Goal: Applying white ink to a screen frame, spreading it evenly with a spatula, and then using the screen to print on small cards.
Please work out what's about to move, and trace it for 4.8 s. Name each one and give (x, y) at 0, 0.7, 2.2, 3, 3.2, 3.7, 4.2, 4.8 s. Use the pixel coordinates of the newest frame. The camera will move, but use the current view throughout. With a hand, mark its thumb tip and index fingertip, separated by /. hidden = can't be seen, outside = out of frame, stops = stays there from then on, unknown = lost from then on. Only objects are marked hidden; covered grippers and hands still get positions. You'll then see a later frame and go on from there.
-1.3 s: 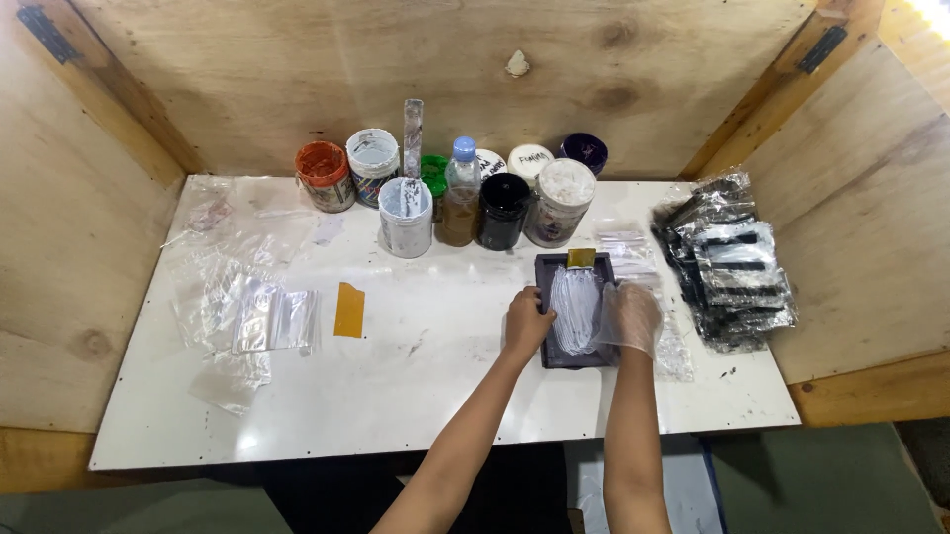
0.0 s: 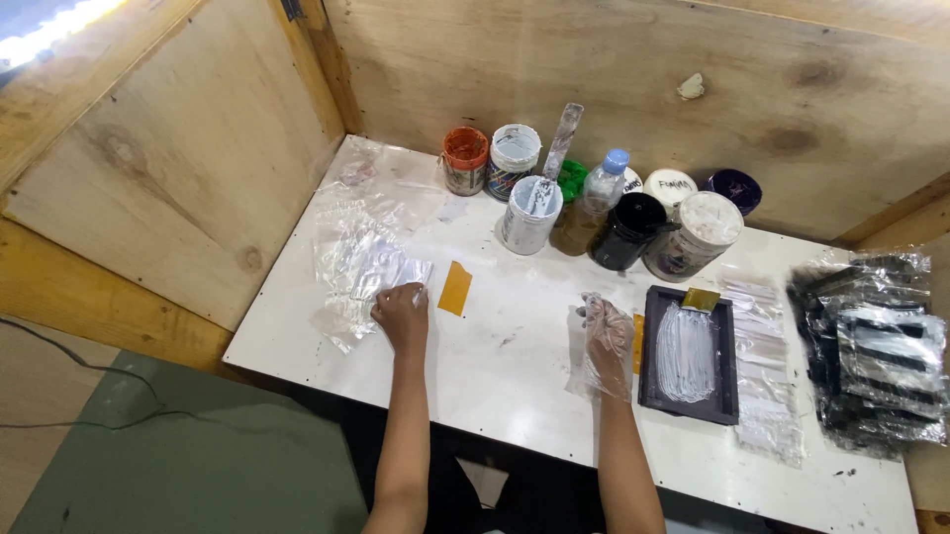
clear plastic strip: hidden (335, 300) (529, 291) (542, 286) (545, 291) stops
left hand: (425, 294)/(420, 289) (371, 312)/(344, 299) (574, 330)/(568, 297) (465, 268)/(458, 249) (465, 285)/(460, 271) (467, 292)/(462, 289) (462, 301)/(460, 303) (462, 303)/(457, 306)
right hand: (592, 298)/(580, 297) (589, 299)/(576, 297) (563, 309)/(580, 288) (580, 322)/(600, 288) (593, 315)/(615, 289) (601, 312)/(626, 290) (611, 311)/(630, 287) (615, 309)/(630, 289)

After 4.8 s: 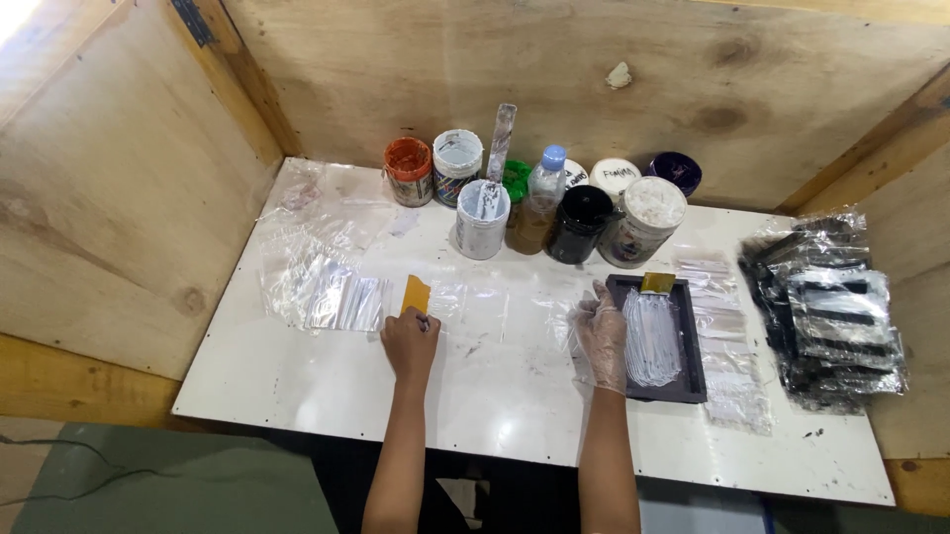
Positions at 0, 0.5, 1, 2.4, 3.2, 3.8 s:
dark screen frame with white ink: (655, 337) (655, 337) (660, 343) (591, 336) (583, 333) (582, 336)
clear plastic strip: (502, 310) (521, 314) stops
left hand: (427, 320)/(423, 324) (443, 317)/(434, 306) (593, 377)/(582, 344) (525, 330)/(527, 314) (547, 355)/(548, 338) (543, 342)/(544, 324)
right hand: (583, 304)/(595, 283) (635, 293)/(650, 280) (724, 326)/(730, 319) (626, 343)/(628, 339) (620, 341)/(628, 338) (649, 312)/(638, 302)

